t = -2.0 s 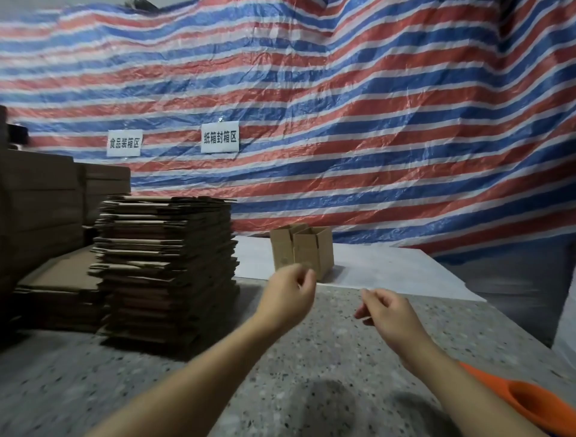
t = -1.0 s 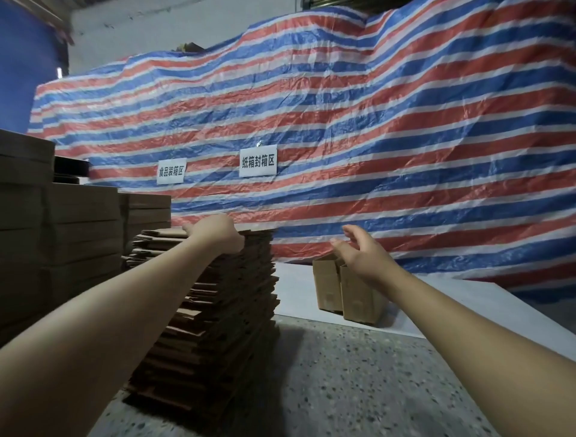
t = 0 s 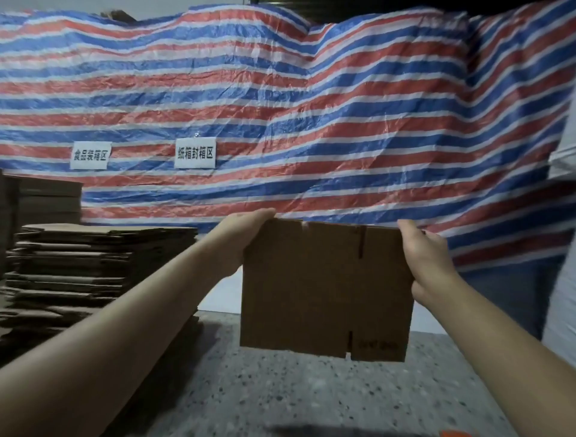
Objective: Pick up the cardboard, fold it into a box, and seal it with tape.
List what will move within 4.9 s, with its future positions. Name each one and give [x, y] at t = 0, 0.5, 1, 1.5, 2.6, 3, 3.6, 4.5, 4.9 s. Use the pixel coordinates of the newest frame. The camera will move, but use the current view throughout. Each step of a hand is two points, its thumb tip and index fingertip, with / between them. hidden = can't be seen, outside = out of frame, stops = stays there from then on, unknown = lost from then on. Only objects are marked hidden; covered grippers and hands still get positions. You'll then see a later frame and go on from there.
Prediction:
brown cardboard box: [326, 290] [349, 378] [342, 403] [346, 413] [358, 425] [357, 423] [355, 419] [355, 425] [354, 429]
left hand: [282, 210]/[279, 220] [288, 288]/[294, 297] [286, 304]/[290, 313] [287, 304]/[297, 306] [301, 318]/[317, 328] unknown
right hand: [399, 221]/[389, 238] [417, 297]/[407, 315] [414, 308]/[417, 323] [404, 308]/[394, 318] [426, 320]/[382, 325] unknown

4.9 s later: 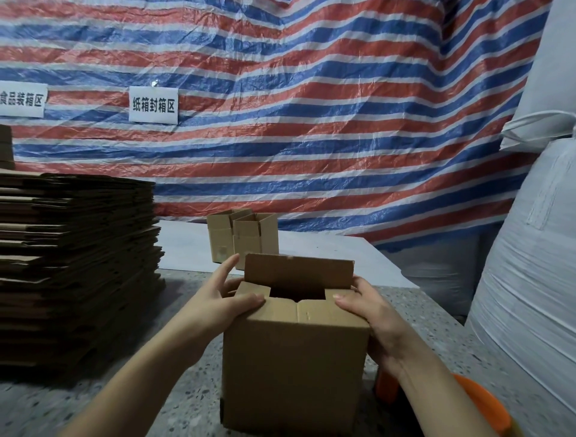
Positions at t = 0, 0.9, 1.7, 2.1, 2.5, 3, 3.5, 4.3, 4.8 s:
brown cardboard box: [295, 350] [295, 359] [298, 361] [298, 363] [298, 366] [299, 360] [299, 353] [295, 351] [284, 349]
orange and blue tape dispenser: [450, 403] [450, 403] [450, 403] [454, 423] [443, 417] [457, 272] [324, 239] [253, 225] [243, 235]
left hand: [266, 294]/[245, 250] [305, 295]/[288, 306] [338, 331]/[331, 288] [340, 331]/[332, 289] [341, 332]/[331, 288] [339, 332]/[331, 288] [355, 306]/[302, 236] [324, 268]/[294, 249] [232, 201]/[266, 242]
right hand: [330, 292]/[328, 276] [328, 295]/[330, 290] [357, 285]/[348, 285] [401, 394]/[442, 388] [407, 415]/[442, 411] [466, 242]/[428, 253] [375, 213]/[338, 229] [335, 198]/[320, 223] [312, 213]/[312, 235]

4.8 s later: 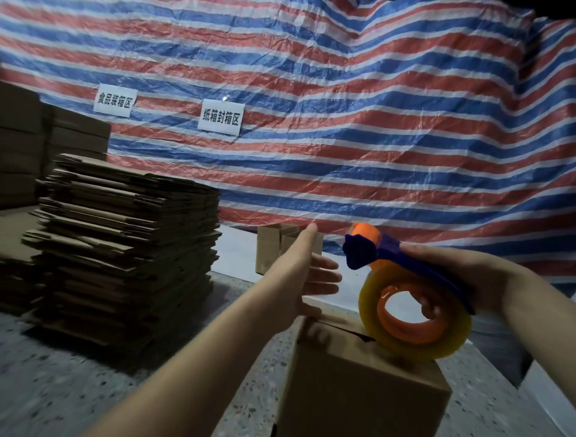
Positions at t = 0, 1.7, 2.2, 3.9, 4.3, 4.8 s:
orange and blue tape dispenser: [409, 293] [438, 314] [400, 311] [401, 308] [435, 319] [442, 323]
left hand: [315, 227]/[339, 272] [306, 274]/[312, 299] [284, 300]/[286, 327] [308, 313]/[294, 323] [309, 315]/[301, 326] [318, 314]/[301, 329]
right hand: [397, 254]/[385, 272] [389, 274]/[392, 284] [353, 286]/[369, 287] [361, 282]/[375, 286] [385, 297]/[387, 294] [382, 302]/[397, 302]

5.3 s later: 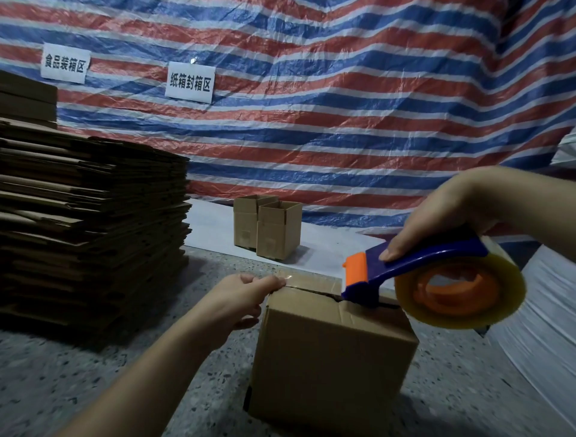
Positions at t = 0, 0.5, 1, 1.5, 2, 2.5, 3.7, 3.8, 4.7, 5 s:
orange and blue tape dispenser: [443, 279] [438, 283] [438, 284] [440, 283] [443, 285] [501, 310] [534, 338] [531, 336] [497, 405] [475, 407]
left hand: [287, 278]/[272, 297] [266, 285]/[250, 308] [275, 293]/[269, 316] [248, 242]/[254, 263] [363, 338]/[338, 275] [360, 335]/[336, 276] [420, 354]/[390, 283] [423, 355]/[408, 282] [425, 364]/[437, 295] [420, 365]/[425, 319]
right hand: [392, 271]/[408, 272] [392, 280]/[408, 278] [390, 280]/[408, 278] [387, 275]/[407, 275] [393, 275]/[405, 275] [449, 294]/[458, 301] [482, 321]/[492, 333] [476, 320]/[483, 325] [448, 394]/[488, 401] [432, 392]/[472, 402]

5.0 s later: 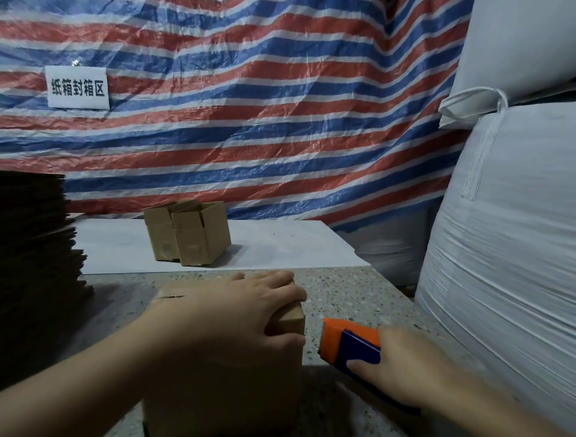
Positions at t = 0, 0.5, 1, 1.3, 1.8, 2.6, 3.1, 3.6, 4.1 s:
brown cardboard box: [225, 360] [225, 362] [226, 357] [230, 357] [225, 284] [226, 331] [226, 312] [239, 238] [247, 238]
orange and blue tape dispenser: [373, 362] [370, 365] [359, 376] stops
left hand: [306, 341]/[315, 294] [312, 334]/[315, 262] [203, 261]/[197, 261] [186, 278]/[180, 323] [146, 241]/[172, 244] [178, 338]/[170, 301] [195, 319]/[184, 296] [222, 234]/[210, 226] [232, 235]/[221, 226]
right hand: [342, 359]/[379, 356] [328, 370]/[361, 348] [303, 239]/[298, 256] [273, 274]/[272, 310] [294, 256]/[285, 250] [259, 336]/[270, 314] [246, 331]/[265, 301] [256, 233]/[267, 226] [265, 235]/[274, 229]

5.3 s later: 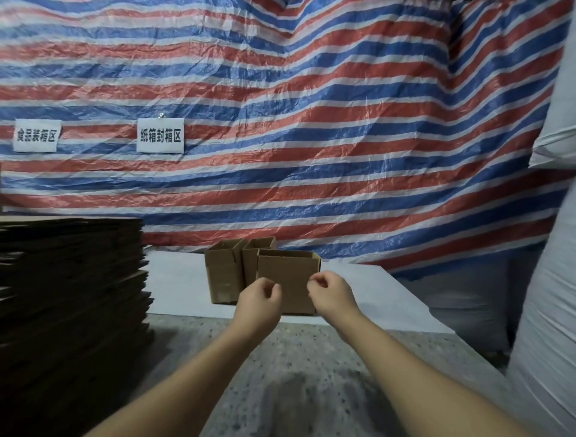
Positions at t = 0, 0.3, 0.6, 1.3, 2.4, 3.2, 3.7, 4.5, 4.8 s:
brown cardboard box: [68, 220] [68, 220] [68, 220] outside [100, 141] [278, 327] outside outside outside
left hand: [276, 282]/[280, 288] [260, 320]/[268, 338] [129, 245]/[127, 265] [37, 230]/[33, 232] [26, 11]/[47, 33] [170, 182]/[188, 208] [202, 330]/[212, 351] [214, 332]/[235, 328] [211, 337]/[234, 302]
right hand: [311, 279]/[309, 277] [318, 307]/[305, 318] [276, 299]/[259, 318] [180, 234]/[175, 249] [239, 178]/[252, 193] [401, 206]/[386, 238] [391, 333]/[381, 360] [375, 335]/[376, 350] [379, 343]/[336, 363]

